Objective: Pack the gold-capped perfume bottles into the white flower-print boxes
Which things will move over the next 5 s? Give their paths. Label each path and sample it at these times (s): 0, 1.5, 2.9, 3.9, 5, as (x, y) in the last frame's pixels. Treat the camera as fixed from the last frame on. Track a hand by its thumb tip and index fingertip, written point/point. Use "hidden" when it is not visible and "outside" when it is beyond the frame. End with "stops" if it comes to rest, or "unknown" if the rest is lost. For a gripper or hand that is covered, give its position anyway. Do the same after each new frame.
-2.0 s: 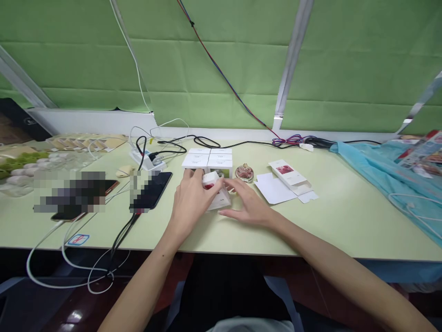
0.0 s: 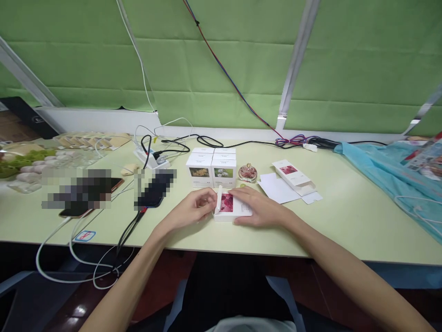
white box with red flower print: (233, 205) (232, 205) (279, 183) (283, 173) (296, 168)
white cardboard box liner: hidden hidden (225, 202) (228, 201) (213, 205)
left hand: (220, 207)/(218, 206) (212, 211)/(219, 196) (212, 209)/(213, 206) (209, 199)/(212, 200) (202, 189)/(197, 205)
right hand: (234, 223)/(226, 192) (236, 218)/(228, 189) (282, 184)/(274, 174) (283, 181)/(285, 168) (299, 171)/(301, 170)

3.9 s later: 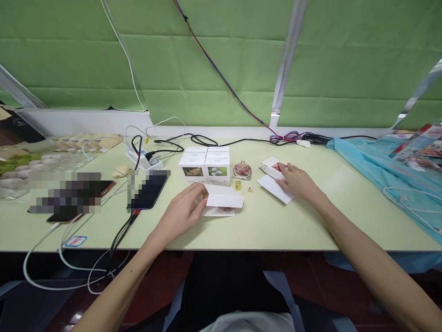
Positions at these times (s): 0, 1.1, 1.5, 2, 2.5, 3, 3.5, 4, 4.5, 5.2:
white box with red flower print: (278, 170) (290, 164) (293, 160) (285, 163) (284, 166) (285, 166) (285, 169) stops
white cardboard box liner: (222, 200) (208, 205) (230, 210) stops
round pink perfume bottle: hidden (213, 193) (219, 192) (227, 191) (231, 189) (235, 188) (244, 191) (246, 191) (245, 193) (245, 195)
gold bottle cap: hidden (197, 194) (209, 188) (224, 180) (226, 178) (231, 176) (239, 177) (247, 173) (259, 174) (264, 169)
left hand: (204, 199)/(207, 200) (196, 188)/(192, 205) (213, 179)/(203, 192) (227, 185)/(225, 182) (231, 182)/(229, 184) (240, 178)/(233, 179) (249, 178)/(242, 179) (254, 177)/(250, 175) (259, 181)/(255, 180) (260, 175)/(257, 174)
right hand: (278, 178)/(279, 165) (292, 167)/(295, 167) (298, 162)/(302, 167) (293, 167)/(295, 166) (288, 169)/(294, 172) (290, 169)/(302, 175) (292, 165)/(306, 174) (292, 165)/(307, 172) (290, 167)/(301, 172) (290, 168)/(299, 173)

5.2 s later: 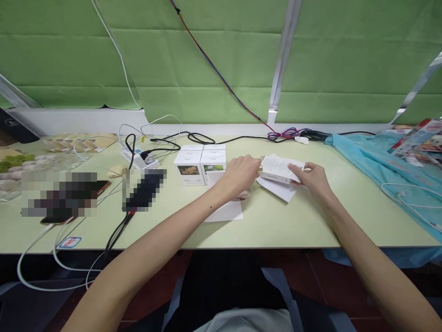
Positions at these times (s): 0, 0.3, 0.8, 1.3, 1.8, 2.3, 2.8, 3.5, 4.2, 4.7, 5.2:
white box with red flower print: (281, 170) (285, 166) (286, 165) (291, 169) (280, 174) (278, 175) (278, 173) (298, 173) stops
white cardboard box liner: (225, 210) (225, 210) (225, 210) (225, 210) (223, 203) (241, 207) (230, 206) (223, 225) (286, 157) (278, 177) (276, 177)
round pink perfume bottle: (242, 195) (242, 195) (242, 195) (242, 195) (242, 195) (253, 187) (251, 183) (246, 185) stops
white box with green and white flower print: (213, 170) (213, 170) (213, 170) (213, 170) (213, 170) (213, 170) (213, 170) (213, 170) (212, 171) (212, 174) (214, 182)
right hand: (287, 165)/(296, 170) (293, 164)/(300, 166) (298, 162)/(304, 162) (309, 166)/(317, 164) (301, 174)/(304, 169) (299, 174)/(303, 172) (295, 168)/(303, 176) (243, 248)/(228, 204) (304, 160)/(306, 163) (284, 176)/(285, 169) (286, 175)/(281, 173)

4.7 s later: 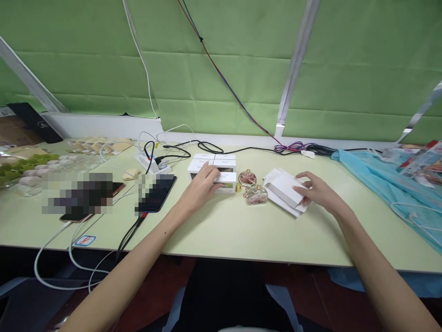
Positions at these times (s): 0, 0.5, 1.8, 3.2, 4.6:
white box with green and white flower print: (224, 182) (225, 190) (228, 213) (242, 217) (249, 215)
left hand: (221, 182)/(221, 181) (222, 188)/(225, 181) (226, 201)/(210, 216) (217, 225)/(230, 218) (228, 219)/(232, 223)
right hand: (292, 188)/(293, 181) (294, 188)/(289, 185) (226, 234)/(224, 195) (257, 239)/(258, 204) (265, 231)/(263, 200)

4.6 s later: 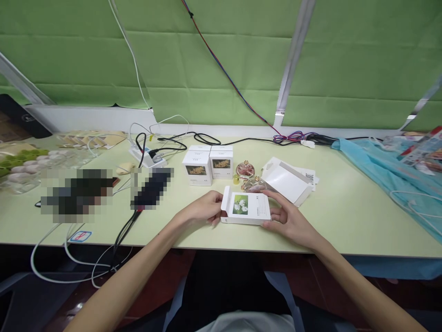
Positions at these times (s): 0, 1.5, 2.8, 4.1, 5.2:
white box with green and white flower print: (247, 207) (259, 205) (271, 209) (310, 189) (285, 176)
left hand: (225, 212)/(229, 216) (213, 188)/(211, 197) (268, 225)/(271, 200) (213, 184)/(215, 185) (215, 201)/(211, 200)
right hand: (263, 223)/(261, 191) (278, 204)/(280, 198) (291, 211)/(288, 197) (323, 197)/(335, 182) (299, 177)/(303, 169)

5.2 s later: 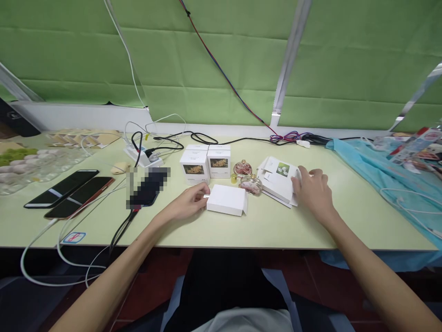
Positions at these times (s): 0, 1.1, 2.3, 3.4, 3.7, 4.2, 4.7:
white cardboard box liner: (227, 200) (245, 206) (284, 209) stops
round green perfume bottle: hidden (217, 198) (237, 192) (235, 195) (232, 191) (232, 194) (231, 195)
left hand: (213, 200)/(209, 199) (209, 190)/(211, 190) (238, 181)/(228, 188) (225, 186)/(230, 175) (234, 194)/(240, 177) (241, 199)/(240, 184) (238, 200)/(238, 182)
right hand: (295, 176)/(299, 168) (262, 220)/(249, 207) (235, 196)/(236, 191) (234, 183)/(236, 186) (236, 181)/(234, 184) (234, 182)/(232, 188) (233, 183)/(230, 188)

